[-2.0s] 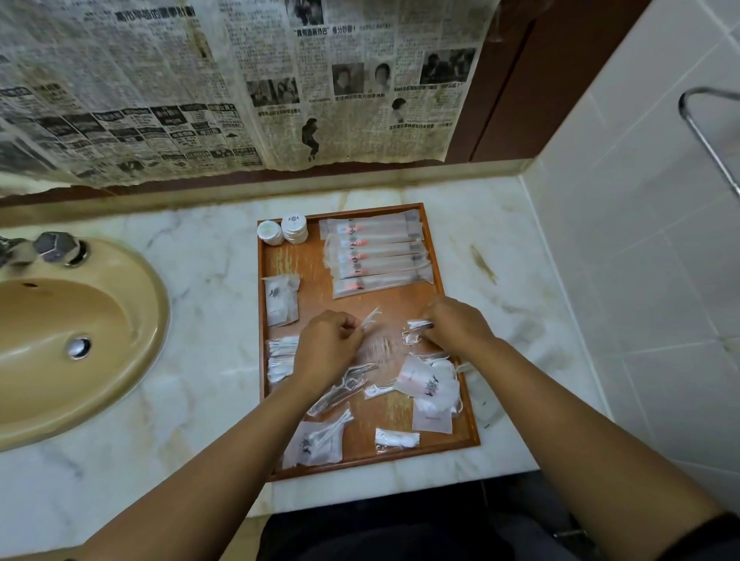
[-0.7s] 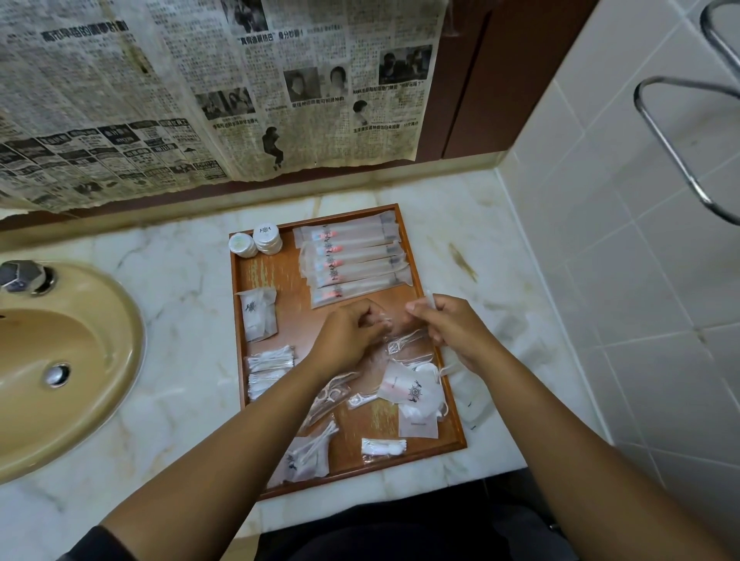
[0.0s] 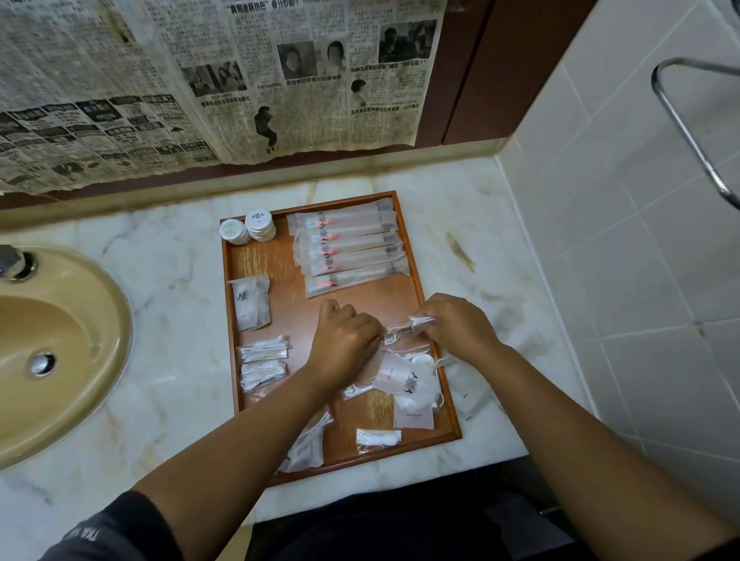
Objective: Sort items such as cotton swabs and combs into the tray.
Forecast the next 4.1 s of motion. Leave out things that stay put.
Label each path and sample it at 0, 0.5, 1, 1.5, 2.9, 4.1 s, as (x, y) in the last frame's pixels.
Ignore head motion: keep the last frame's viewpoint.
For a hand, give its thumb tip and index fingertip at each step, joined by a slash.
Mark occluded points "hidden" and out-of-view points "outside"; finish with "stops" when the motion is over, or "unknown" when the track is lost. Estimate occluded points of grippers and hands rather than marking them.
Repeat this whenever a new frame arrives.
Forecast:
clear packet of cotton swabs: (421, 322) (410, 323) (394, 302) (285, 353) (304, 350) (304, 350)
wrapped white floss pick: (338, 370) (338, 370) (338, 370) (338, 370) (310, 390) (358, 340)
left hand: (379, 328)/(380, 335) (381, 327)/(383, 327) (334, 325)/(337, 318) (218, 386)/(242, 362) (230, 390)/(230, 372) (297, 382)/(293, 380)
right hand: (423, 327)/(415, 320) (423, 327)/(411, 316) (407, 305)/(398, 303) (291, 349)/(284, 343) (302, 370)/(298, 364) (370, 347)/(370, 343)

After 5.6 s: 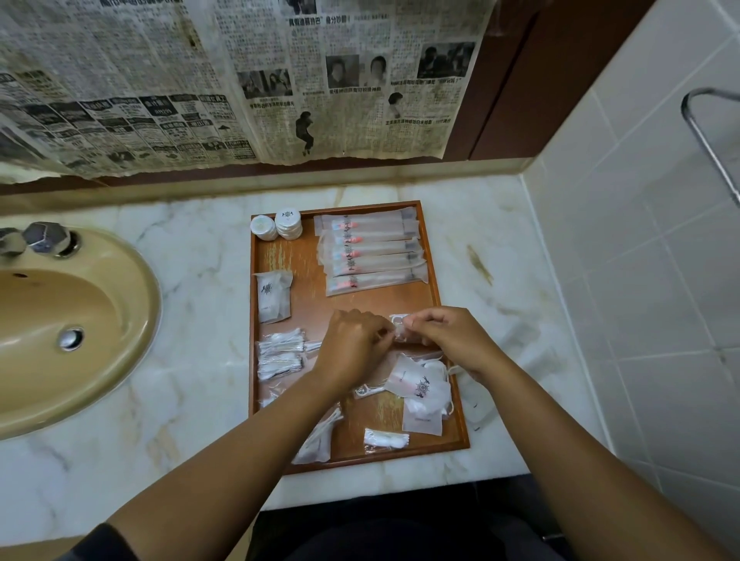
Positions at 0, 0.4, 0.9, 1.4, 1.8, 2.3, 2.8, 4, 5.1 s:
wrapped white floss pick: (370, 391) (370, 391) (370, 391) (367, 393) (358, 394) (404, 320) (404, 318) (408, 325) hidden
wrapped white floss pick: hidden hidden (343, 385) (345, 386) (334, 363) (319, 331) (347, 347) (405, 315) (404, 321)
wrapped white floss pick: (282, 392) (282, 392) (282, 392) (282, 392) (282, 392) (282, 392) (282, 392) (282, 392) (297, 397)
left hand: (394, 333)/(393, 332) (391, 329)/(386, 324) (324, 374)/(317, 386) (338, 383)/(335, 377) (325, 365)/(325, 368) (324, 339)/(324, 330) (348, 323)/(348, 325) (386, 323)/(386, 318) (276, 410)/(279, 390)
right hand: (407, 322)/(405, 324) (417, 324)/(416, 319) (435, 318)/(434, 320) (378, 406)/(376, 390) (370, 389)/(371, 391) (410, 332)/(405, 331) (422, 329)/(422, 335) (435, 329)/(430, 325) (339, 424)/(334, 418)

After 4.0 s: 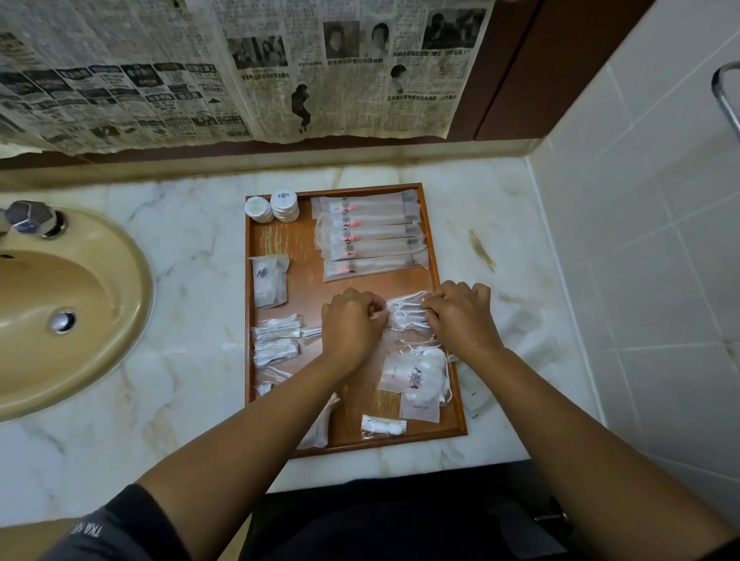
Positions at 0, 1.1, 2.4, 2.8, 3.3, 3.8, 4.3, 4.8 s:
frosted pouch of cotton balls: (318, 431) (318, 431) (318, 431) (318, 431) (318, 431) (318, 431) (318, 431) (298, 426)
clear packet of cotton swabs: (328, 405) (316, 413) (436, 301) (424, 304) (423, 306) (358, 324) (319, 343) (323, 343)
wrapped white floss pick: (277, 374) (294, 383) (405, 304) (402, 301) (404, 309) (405, 312) (406, 315) hidden
left hand: (385, 310)/(384, 305) (272, 397)/(276, 377) (400, 306)/(396, 314) (393, 306)/(393, 312) (389, 307)/(387, 317) (249, 329)/(242, 315) (239, 352)/(251, 333) (256, 402)/(263, 381)
right hand: (434, 316)/(429, 312) (336, 410)/(331, 405) (427, 313)/(434, 308) (420, 315)/(422, 305) (434, 310)/(428, 305) (360, 328)/(362, 317) (328, 355)/(333, 342) (289, 426)/(293, 403)

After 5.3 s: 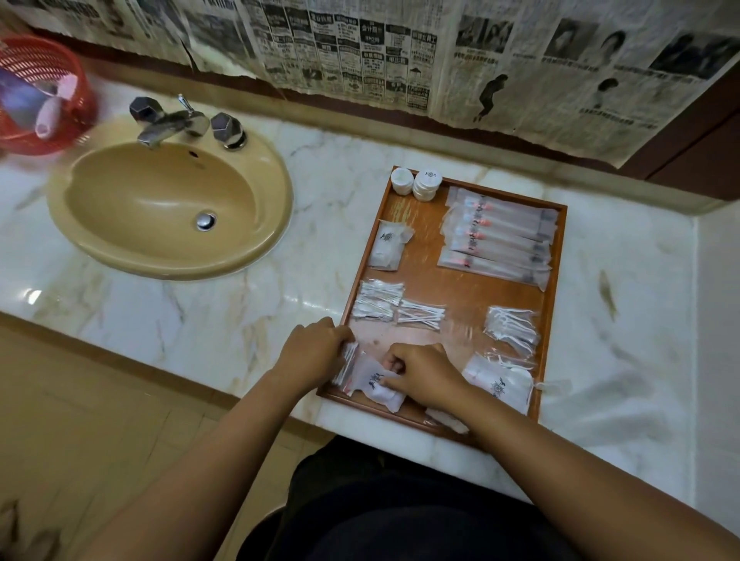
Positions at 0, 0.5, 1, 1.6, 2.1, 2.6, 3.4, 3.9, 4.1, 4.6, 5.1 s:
frosted pouch of cotton balls: (377, 381) (409, 322) (431, 256) (420, 250) stops
small white plastic packet: (446, 420) (446, 420) (446, 420) (446, 420) (446, 420) (446, 420) (446, 420) (437, 410) (439, 411) (424, 359) (391, 307)
small packet with red stripe: hidden (362, 374) (362, 374) (362, 374) (362, 374) (362, 374) (362, 374) (366, 377) (372, 360) (370, 346) (347, 320)
clear packet of cotton swabs: (345, 363) (346, 362) (364, 291) (361, 282) (390, 275) (429, 299) (420, 314) (424, 309) stops
left hand: (344, 347)/(352, 332) (346, 337)/(343, 339) (357, 270)/(363, 267) (359, 257)/(364, 256) (378, 252)/(381, 250) (414, 277)/(410, 284) (411, 308)/(403, 299) (371, 355)/(357, 363) (370, 355)/(361, 365) (382, 329)/(367, 333) (356, 301)/(342, 308)
right hand: (383, 377)/(386, 368) (416, 321)/(425, 311) (434, 254)/(440, 255) (425, 259)/(425, 253) (406, 278)/(408, 273) (442, 304)/(441, 296) (435, 316)/(436, 308) (454, 412)/(447, 401) (460, 415)/(451, 407) (416, 359)/(426, 361) (398, 317)/(397, 305)

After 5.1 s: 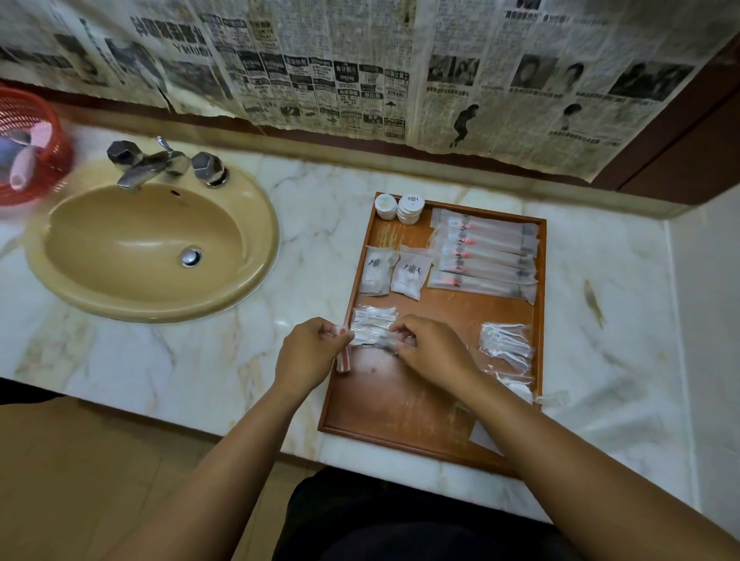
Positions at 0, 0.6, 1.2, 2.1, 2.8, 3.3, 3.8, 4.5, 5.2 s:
flat frosted sachet with pink contents: (481, 395) (481, 395) (481, 395) (481, 395) (481, 395) (481, 395) (481, 395) (481, 395) (499, 406)
small white plastic packet: (387, 339) (355, 358) (358, 378) (358, 378) (358, 378) (358, 378) (357, 393) (365, 402) (365, 402)
small packet with red stripe: (343, 352) (326, 344) (380, 339) (364, 354) (361, 361) (357, 371) (361, 373) (372, 386) (365, 387)
left hand: (350, 331)/(338, 340) (328, 321)/(319, 334) (372, 336)/(366, 332) (356, 375)/(349, 369) (348, 383)/(345, 376) (345, 389)/(340, 383) (350, 391)/(349, 365) (373, 373)/(370, 366) (479, 419)/(487, 392)
right hand: (394, 344)/(391, 332) (361, 367)/(365, 367) (389, 355)/(389, 338) (380, 378)/(377, 360) (375, 371)/(378, 361) (377, 379)/(376, 379) (369, 398)/(370, 372) (388, 389)/(393, 378) (559, 407)/(549, 384)

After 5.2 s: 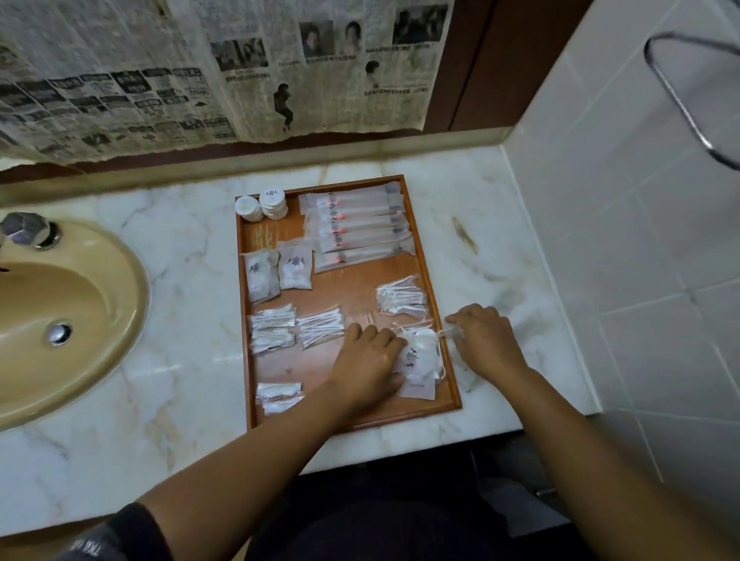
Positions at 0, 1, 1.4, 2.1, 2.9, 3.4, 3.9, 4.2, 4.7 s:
flat frosted sachet with pink contents: (406, 356) (342, 284) (323, 287) (303, 298) (297, 297) (311, 322) (301, 335) (336, 383) (346, 398)
wrapped white floss pick: (449, 332) (398, 284) (391, 292) (396, 286) hidden hidden hidden hidden hidden
left hand: (396, 375)/(397, 348) (339, 299)/(341, 296) (316, 292)/(316, 287) (304, 312)/(286, 309) (287, 287)/(289, 291) (302, 318)/(301, 316) (291, 319)/(293, 324) (319, 369)/(317, 375) (347, 363)/(340, 345)
right hand: (460, 336)/(448, 319) (409, 284)/(411, 281) (402, 287)/(402, 292) (302, 286)/(308, 278) (289, 281)/(294, 274) (315, 297)/(320, 290) (300, 334)/(314, 308) (337, 383)/(346, 363) (361, 365)/(368, 347)

